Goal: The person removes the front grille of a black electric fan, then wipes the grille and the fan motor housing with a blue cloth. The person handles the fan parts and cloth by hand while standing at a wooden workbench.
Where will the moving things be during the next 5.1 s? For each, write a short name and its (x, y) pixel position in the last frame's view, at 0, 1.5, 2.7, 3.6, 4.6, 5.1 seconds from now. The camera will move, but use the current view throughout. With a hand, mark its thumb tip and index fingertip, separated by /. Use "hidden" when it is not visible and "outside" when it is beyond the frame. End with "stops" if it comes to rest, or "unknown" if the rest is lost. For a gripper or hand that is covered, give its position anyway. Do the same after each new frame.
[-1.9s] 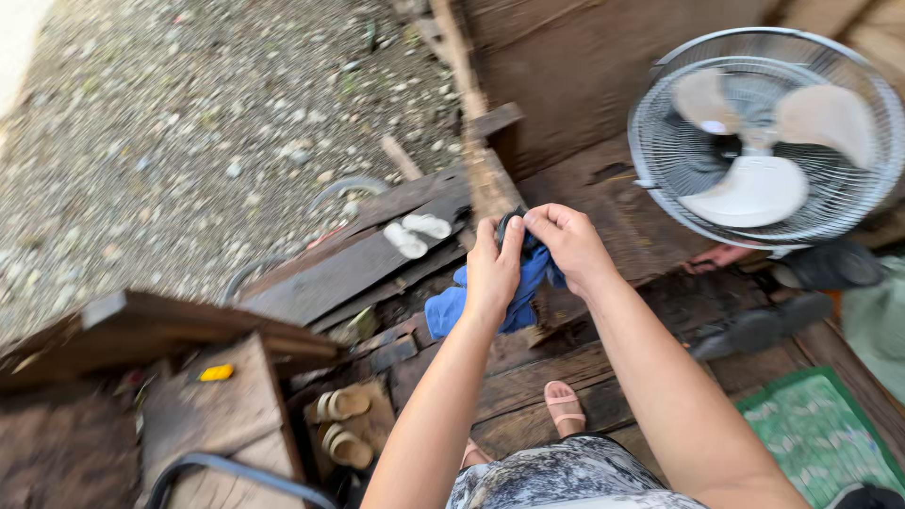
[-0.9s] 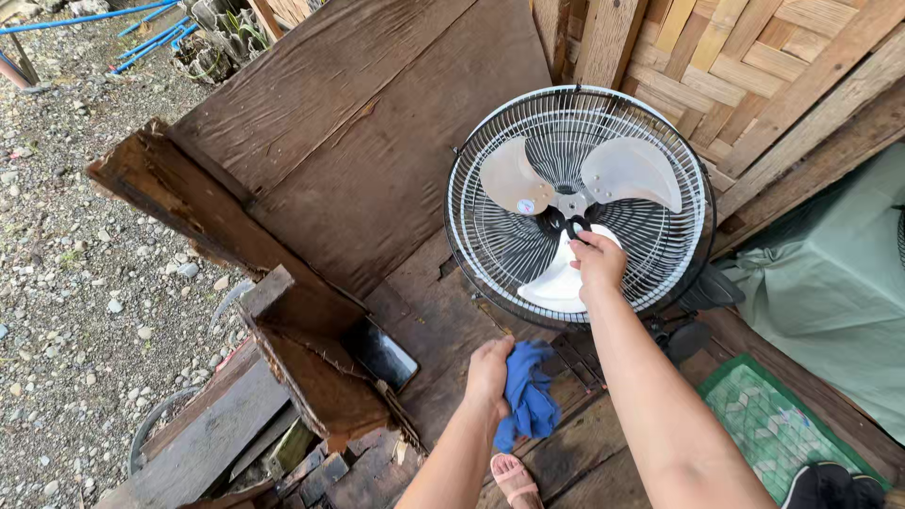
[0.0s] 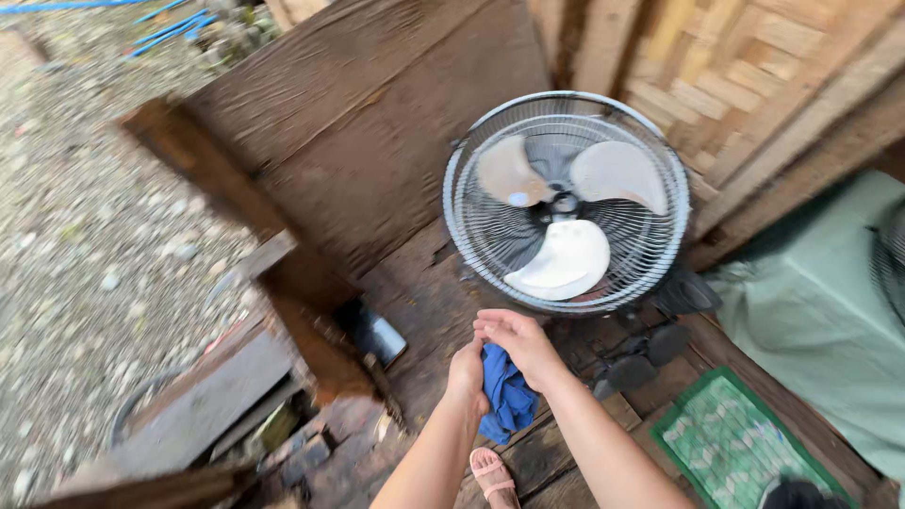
blue cloth: (506, 392) outside outside outside outside (9, 440)
left hand: (478, 336)/(497, 339) outside outside outside outside outside
right hand: (491, 326)/(482, 312) outside outside outside outside outside

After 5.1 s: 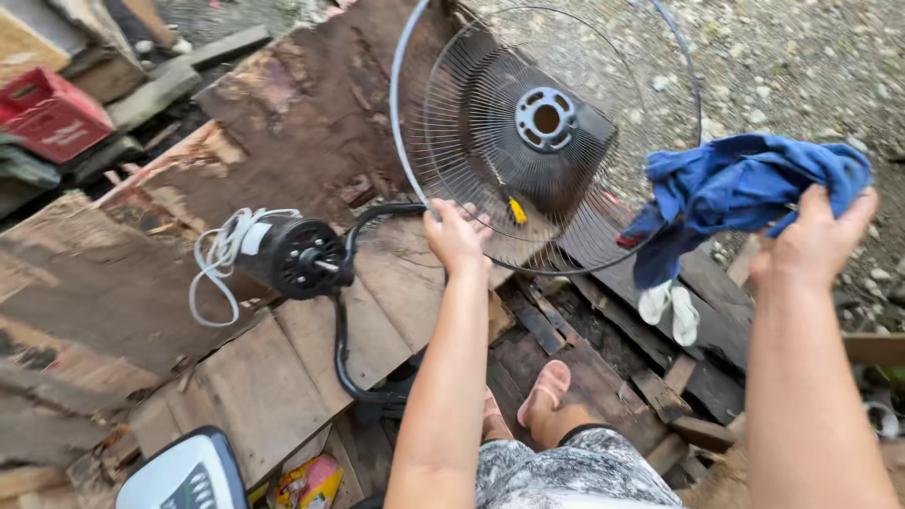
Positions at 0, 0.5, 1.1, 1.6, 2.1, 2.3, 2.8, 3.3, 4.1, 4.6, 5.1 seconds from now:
blue cloth: (735, 191) (752, 172) (651, 154) (600, 126) (627, 159) (612, 150) (687, 138) (657, 147) (683, 93) (681, 66) (688, 62)
black wire fan grille: (546, 124) (545, 103) (539, 107) (554, 114) (574, 124) (578, 120) (630, 110) (631, 94) (659, 106) (637, 90) (619, 104)
left hand: (433, 200)/(453, 204) (446, 174)/(463, 178) (457, 195)/(469, 193) (471, 197)/(476, 195) (489, 193)/(488, 196) (506, 181)/(498, 190) (545, 156)/(543, 167) (547, 156)/(540, 154) (604, 150)/(572, 134) (606, 151)/(580, 112) (608, 150)/(574, 98)
right hand: (812, 178)/(846, 159) (853, 143)/(847, 130) (568, 127)/(573, 105) (571, 90)/(576, 80) (559, 148)/(549, 125) (551, 151)/(542, 134) (569, 135)/(561, 121) (593, 97)/(596, 61) outside outside outside

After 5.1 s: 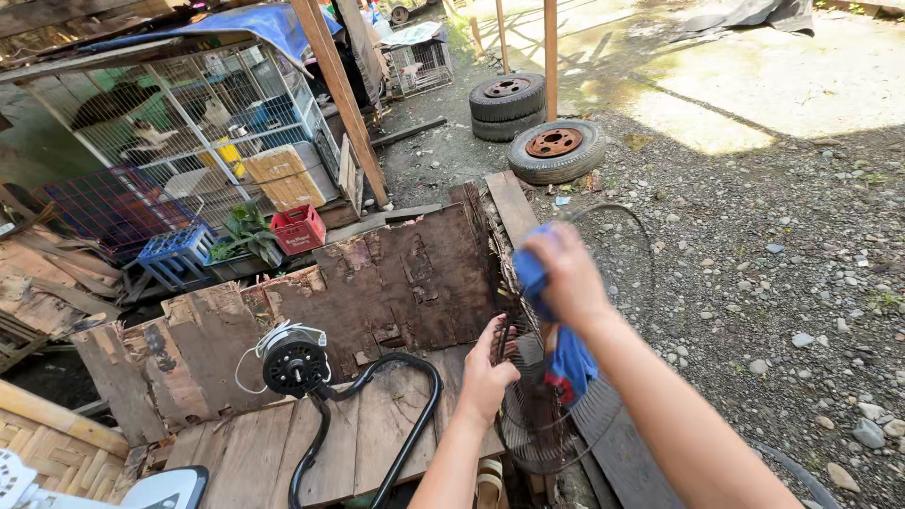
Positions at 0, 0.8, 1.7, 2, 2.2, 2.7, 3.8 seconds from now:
blue cloth: (559, 325) (602, 355) (585, 351) (513, 357) (563, 372) (561, 370) (561, 287)
black wire fan grille: (577, 339) (612, 369) (603, 369) (567, 378) (578, 392) (565, 353) (545, 317)
left hand: (512, 369)/(506, 319) (517, 377)/(527, 332) (517, 368)/(515, 318) (497, 374)/(505, 340) (478, 402)/(489, 354) (462, 381)/(474, 340) (434, 374)/(435, 327)
right hand: (542, 265)/(529, 241) (589, 246)/(581, 221) (545, 244)/(535, 228) (482, 333)/(471, 318) (531, 274)/(515, 252) (488, 358)/(484, 349) (544, 299)/(542, 296)

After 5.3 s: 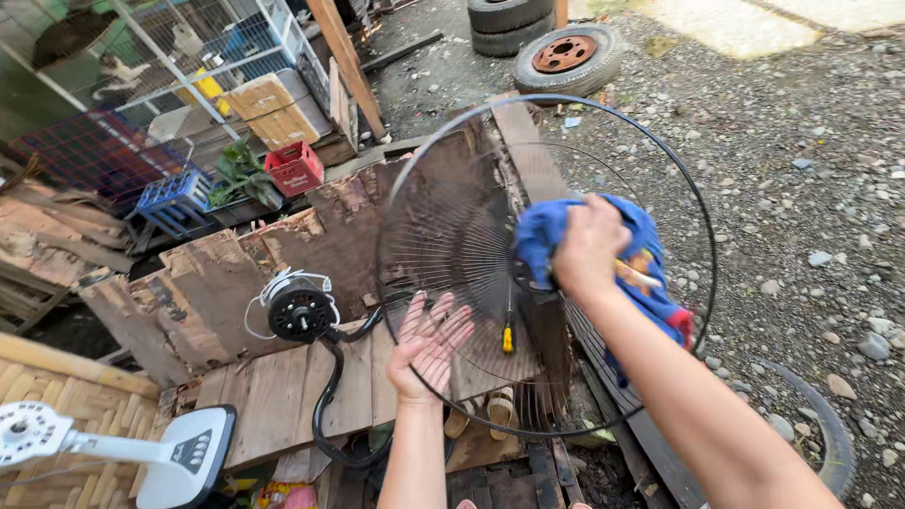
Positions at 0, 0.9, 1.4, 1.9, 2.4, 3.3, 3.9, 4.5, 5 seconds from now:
blue cloth: (622, 262) (585, 259) (567, 260) (543, 301) (706, 280) (728, 281) (628, 291) (508, 293) (506, 301)
black wire fan grille: (544, 266) (572, 285) (566, 271) (528, 228) (541, 221) (687, 194) (532, 232) (516, 312) (505, 301)
left hand: (417, 341)/(423, 293) (445, 335)/(453, 289) (441, 320)/(447, 272) (432, 309)/(425, 267) (434, 291)/(433, 256) (659, 294)/(665, 284) (419, 304)/(431, 310) (404, 359)/(420, 371) (399, 333)/(413, 342)
right hand: (567, 232)/(568, 210) (496, 236)/(487, 228) (559, 219)/(535, 206) (520, 327)/(507, 293) (712, 294)/(711, 277) (773, 231)/(806, 216) (641, 225)/(642, 202) (513, 278)/(516, 254) (516, 290)/(501, 274)

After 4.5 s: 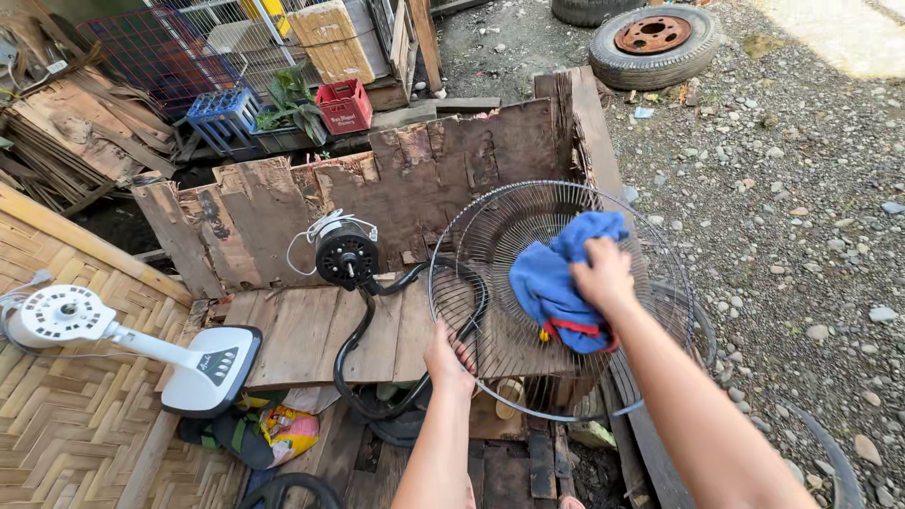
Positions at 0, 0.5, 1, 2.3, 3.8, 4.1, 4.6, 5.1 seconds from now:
blue cloth: (561, 280) (558, 288) (556, 262) (535, 285) (530, 307) (525, 294) (571, 265) (579, 266)
black wire fan grille: (561, 300) (556, 288) (555, 290) (570, 287) (569, 282) (571, 284) (565, 285) (574, 295)
left hand: (437, 321)/(451, 338) (441, 297)/(451, 308) (442, 295)/(453, 311) (447, 285)/(457, 307) (445, 285)/(461, 285) (427, 280)/(456, 280) (443, 276)/(460, 274) (442, 277)/(468, 280)
right hand: (571, 266)/(579, 242) (571, 279)/(558, 259) (568, 243)/(557, 231) (523, 278)/(509, 265) (494, 335)/(470, 312) (499, 302)/(485, 270) (546, 265)/(552, 255) (510, 233)/(489, 221)

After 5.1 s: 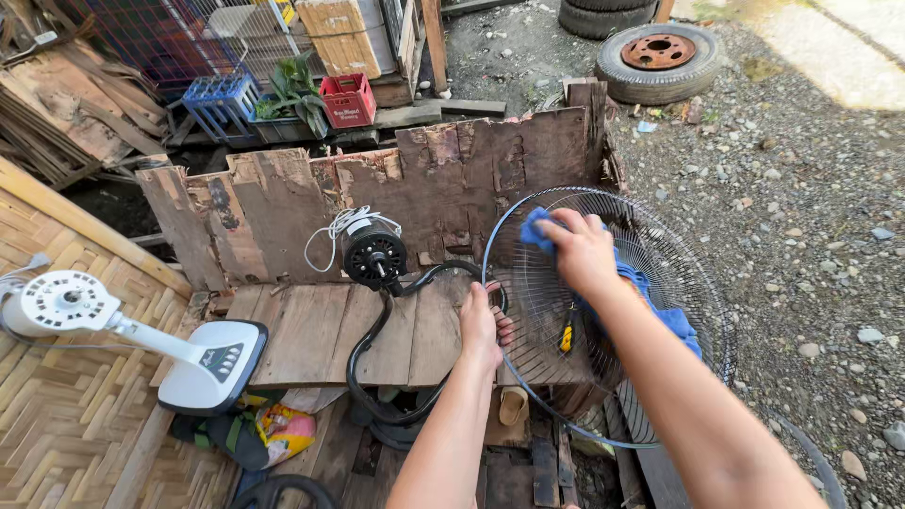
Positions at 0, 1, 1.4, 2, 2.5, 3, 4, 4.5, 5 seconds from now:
blue cloth: (625, 283) (637, 311) (638, 343) (655, 316) (642, 311) (638, 305) (686, 289) (678, 316) (681, 306)
black wire fan grille: (608, 311) (607, 326) (613, 326) (626, 314) (627, 308) (628, 313) (633, 314) (623, 307) (627, 299)
left hand: (472, 285)/(497, 290) (462, 276)/(482, 299) (470, 289)/(480, 303) (482, 291)/(506, 299) (482, 285)/(507, 297) (479, 280)/(509, 292) (492, 292)/(507, 316) (522, 279)/(510, 308) (527, 277)/(513, 305)
right hand: (552, 245)/(531, 232) (551, 254)/(541, 242) (516, 297)/(503, 285) (528, 341)/(514, 324) (520, 336)/(515, 328) (514, 313)/(505, 304) (626, 240)/(624, 230) (580, 311)/(580, 303) (598, 296)/(588, 273)

